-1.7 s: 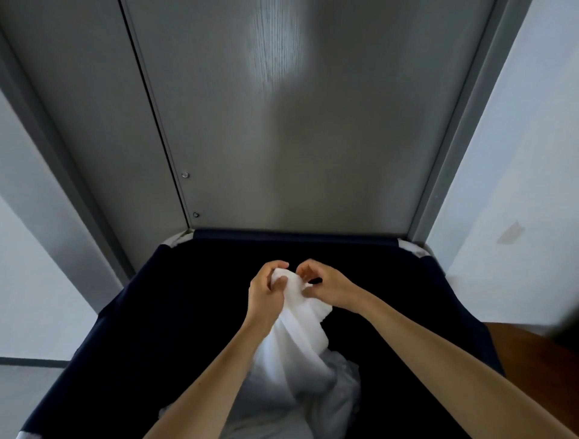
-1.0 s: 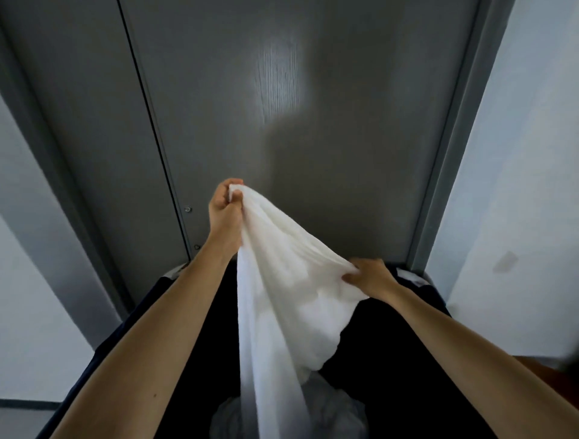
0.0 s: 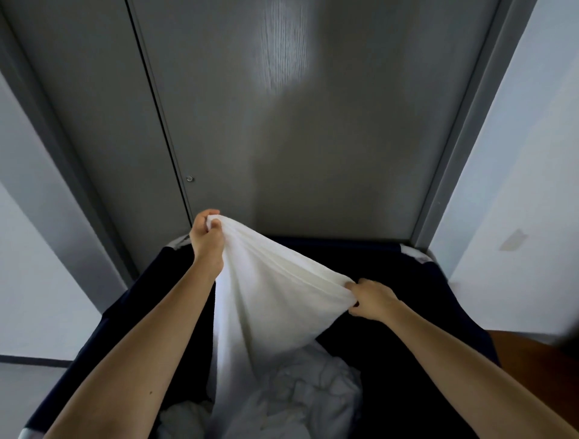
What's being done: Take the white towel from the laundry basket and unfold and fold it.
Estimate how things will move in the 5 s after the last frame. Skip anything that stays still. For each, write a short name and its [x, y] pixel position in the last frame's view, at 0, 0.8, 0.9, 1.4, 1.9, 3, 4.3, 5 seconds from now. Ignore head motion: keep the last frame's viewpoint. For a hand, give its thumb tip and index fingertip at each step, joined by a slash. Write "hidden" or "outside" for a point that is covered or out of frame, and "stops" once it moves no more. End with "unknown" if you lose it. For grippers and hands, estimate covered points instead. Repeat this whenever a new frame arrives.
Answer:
white towel: [267, 308] [265, 323] [266, 321] [261, 329] [259, 328] [262, 311] [272, 322] [272, 313]
left hand: [212, 223]/[218, 212] [210, 242]/[216, 230] [215, 236]/[220, 226] [186, 252]/[194, 242] [180, 256]/[189, 246] [226, 220]/[236, 215] [194, 250]/[211, 243] [226, 249]/[206, 235]
right hand: [348, 306]/[345, 289] [341, 291]/[336, 286] [337, 295]/[339, 285] [352, 281]/[339, 278] [344, 277]/[342, 285] [329, 309]/[331, 302] [363, 294]/[351, 287] [356, 238]/[363, 237]

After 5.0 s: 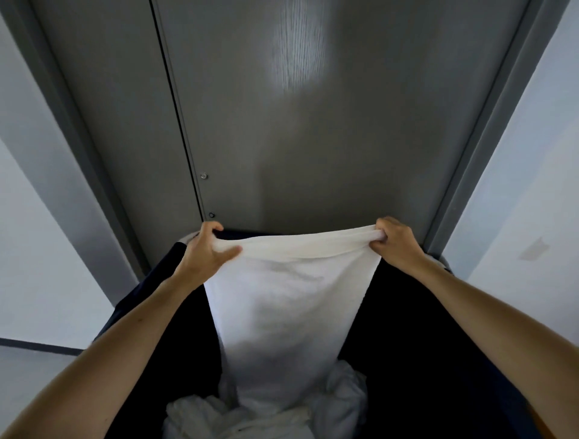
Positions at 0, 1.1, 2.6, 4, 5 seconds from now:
white towel: [285, 312] [345, 312] [301, 301] [382, 250] outside
left hand: [241, 246]/[222, 232] [291, 308]/[297, 287] [251, 200]/[263, 194] [341, 64]/[350, 70] outside
right hand: [372, 241]/[379, 239] [378, 222]/[368, 223] [419, 245]/[418, 245] outside outside

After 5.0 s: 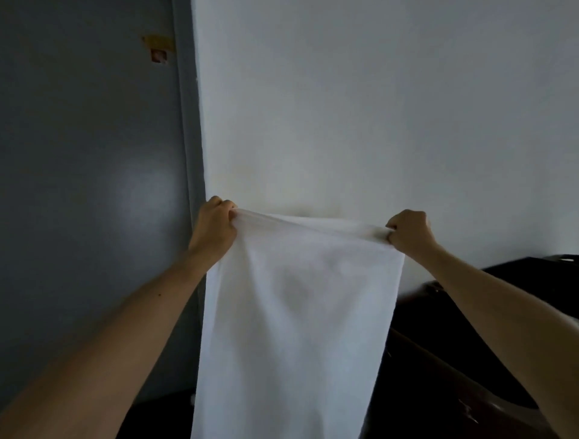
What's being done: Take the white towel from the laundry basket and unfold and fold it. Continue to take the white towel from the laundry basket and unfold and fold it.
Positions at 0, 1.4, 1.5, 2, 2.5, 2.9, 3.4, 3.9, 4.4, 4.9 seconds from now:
white towel: [294, 330] [347, 318] [348, 328] outside outside outside outside outside outside outside
left hand: [223, 213]/[230, 212] [259, 239]/[260, 237] [256, 248]/[257, 245] [281, 364]/[282, 358] outside outside outside outside outside outside
right hand: [389, 230]/[386, 233] [372, 231]/[369, 231] [374, 234]/[372, 234] [441, 314]/[440, 311] outside outside outside outside outside outside

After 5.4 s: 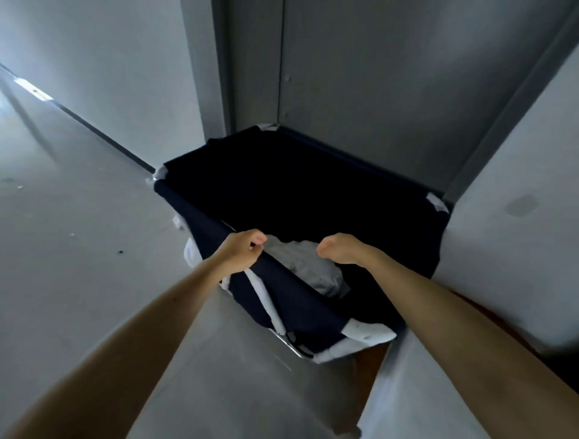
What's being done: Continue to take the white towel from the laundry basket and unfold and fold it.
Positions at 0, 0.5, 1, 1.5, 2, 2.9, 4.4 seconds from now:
white towel: hidden hidden [255, 263] [255, 263] [255, 263] [262, 277] [267, 111]
left hand: [259, 243]/[267, 238] [201, 216]/[212, 213] [234, 187]/[240, 188] [269, 205]/[273, 206] [263, 238]/[265, 238] [273, 255]/[274, 258] [317, 78]/[325, 73]
right hand: [323, 247]/[324, 255] [267, 224]/[273, 230] [281, 202]/[282, 206] [321, 232]/[322, 238] [298, 252]/[297, 247] [288, 261]/[288, 262] [326, 63]/[322, 68]

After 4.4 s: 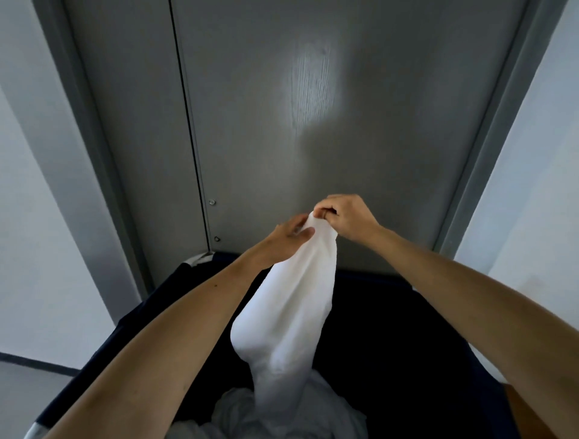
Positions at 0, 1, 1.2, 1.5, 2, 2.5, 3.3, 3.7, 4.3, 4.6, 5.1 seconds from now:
white towel: [285, 317] [325, 333] [311, 341] [300, 333] [299, 306] [299, 341] [315, 311] [320, 340] [314, 351] [308, 328] [313, 353]
left hand: [313, 228]/[314, 217] [319, 261]/[301, 268] [327, 249]/[312, 258] [311, 226]/[298, 240] [291, 204]/[279, 222] [327, 273]/[325, 263] [298, 243]/[279, 227] [328, 253]/[331, 264] [326, 248]/[331, 257] [299, 200]/[307, 222] [325, 287]/[321, 267]
right hand: [322, 211]/[314, 215] [355, 228]/[348, 232] [341, 268]/[338, 261] [334, 274]/[338, 272] [355, 247]/[353, 255] [324, 242]/[322, 241] [366, 246]/[367, 254] [324, 253]/[340, 254] [324, 258]/[332, 262] [322, 264]/[325, 285] [346, 243]/[345, 273]

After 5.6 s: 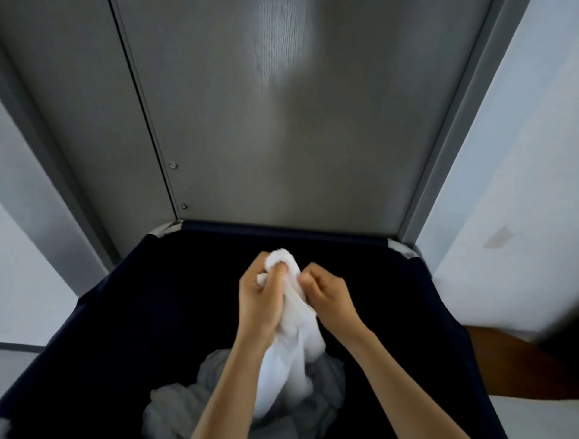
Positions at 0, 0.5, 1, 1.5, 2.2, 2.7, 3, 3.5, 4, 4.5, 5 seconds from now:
white towel: [289, 339] [276, 345] [271, 329] [291, 347] [267, 359] [285, 337] [283, 339] [306, 357] [300, 337] [296, 342] [292, 354]
left hand: [281, 264]/[286, 278] [277, 265]/[281, 283] [219, 256]/[219, 265] [291, 265]/[297, 276] [318, 291]/[317, 278] [253, 256]/[264, 251] [218, 255]/[220, 252] [297, 276]/[302, 274] [283, 280]/[267, 265] [274, 265]/[280, 260] [280, 263]/[274, 274]
right hand: [294, 275]/[304, 292] [292, 291]/[292, 303] [339, 281]/[333, 292] [301, 266]/[296, 265] [311, 280]/[300, 277] [324, 287]/[318, 285] [346, 272]/[338, 272] [309, 270]/[301, 267] [332, 272]/[320, 274] [316, 279]/[313, 279] [311, 290]/[301, 304]

